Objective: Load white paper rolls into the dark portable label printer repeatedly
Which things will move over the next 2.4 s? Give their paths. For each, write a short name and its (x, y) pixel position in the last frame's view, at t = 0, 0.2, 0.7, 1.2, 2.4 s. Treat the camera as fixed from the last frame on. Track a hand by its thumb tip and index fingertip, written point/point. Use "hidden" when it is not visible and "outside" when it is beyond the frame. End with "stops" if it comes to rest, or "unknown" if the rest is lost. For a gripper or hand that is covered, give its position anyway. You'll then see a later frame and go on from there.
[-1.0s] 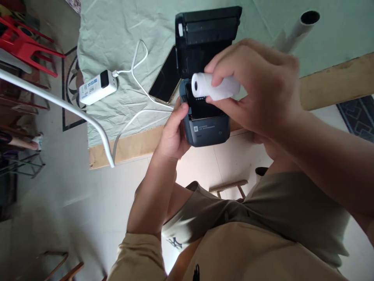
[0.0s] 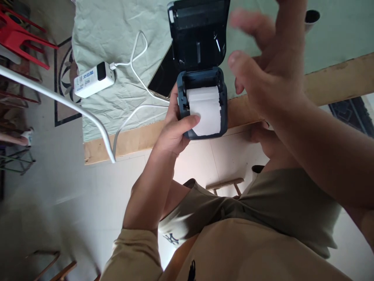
thick white paper roll: (203, 100) (206, 102) (207, 118) (203, 132) (204, 131)
left hand: (200, 114)/(188, 80) (204, 121)/(186, 75) (206, 127)/(180, 74) (185, 103)/(201, 97) (183, 104)/(192, 90)
right hand: (228, 86)/(213, 75) (218, 85)/(211, 72) (214, 101)/(209, 77) (209, 113)/(201, 64) (291, 149)/(285, 135)

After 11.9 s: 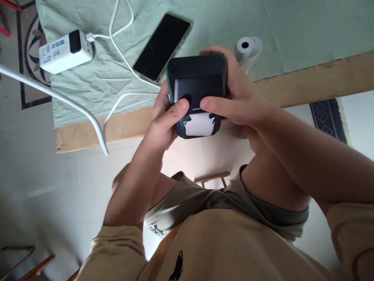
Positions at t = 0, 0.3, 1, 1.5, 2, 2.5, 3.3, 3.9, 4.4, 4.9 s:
thin white paper roll: (199, 124) (199, 125) (205, 120) (204, 118) (203, 120) stops
black smartphone: (162, 48) (162, 48) (162, 48) (181, 29) (155, 84) (151, 89) (152, 91) (152, 91) (157, 100) (157, 101)
left hand: (185, 104)/(191, 75) (187, 103)/(190, 78) (161, 62)/(137, 30) (183, 59)/(167, 33) (162, 108)/(133, 59) (156, 108)/(133, 69) (138, 84)/(133, 70) (133, 66)/(136, 54) (141, 72)/(147, 78) unknown
right hand: (201, 107)/(199, 59) (201, 109)/(199, 59) (204, 96)/(203, 53) (202, 96)/(200, 51) (204, 97)/(203, 52) (202, 101)/(202, 56) stops

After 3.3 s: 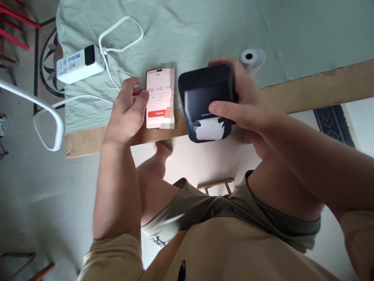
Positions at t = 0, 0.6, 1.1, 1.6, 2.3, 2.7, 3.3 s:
black smartphone: (160, 98) (160, 98) (164, 106) stops
left hand: (147, 93)/(143, 79) (143, 76)/(146, 65) (151, 82)/(156, 86) unknown

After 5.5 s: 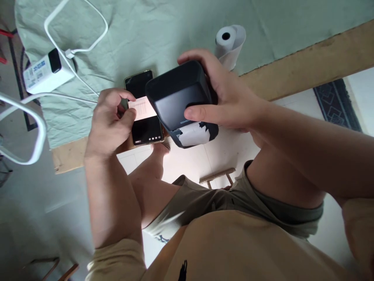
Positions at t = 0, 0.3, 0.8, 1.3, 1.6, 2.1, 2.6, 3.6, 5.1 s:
dark portable label printer: (182, 102) (182, 103) (182, 104) (197, 56) stops
thin white paper roll: (193, 134) (193, 135) (193, 135) (191, 103) stops
left hand: (134, 111)/(138, 99) (134, 117)/(138, 97) (131, 115)/(130, 90) (127, 115)/(128, 91) (132, 111)/(127, 94) (138, 116)/(126, 93) (126, 113)/(126, 94) (117, 109)/(133, 96) (117, 105)/(127, 82)
right hand: (186, 116)/(177, 67) (185, 117)/(177, 68) (187, 115)/(178, 68) (200, 76)/outside (201, 77)/outside (200, 76)/outside (202, 76)/outside (203, 78)/(218, 0) (202, 79)/(215, 2)

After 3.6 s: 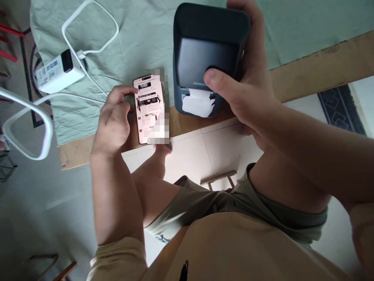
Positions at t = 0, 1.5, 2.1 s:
left hand: (125, 108)/(141, 96) (126, 104)/(136, 82) (122, 93)/(135, 83)

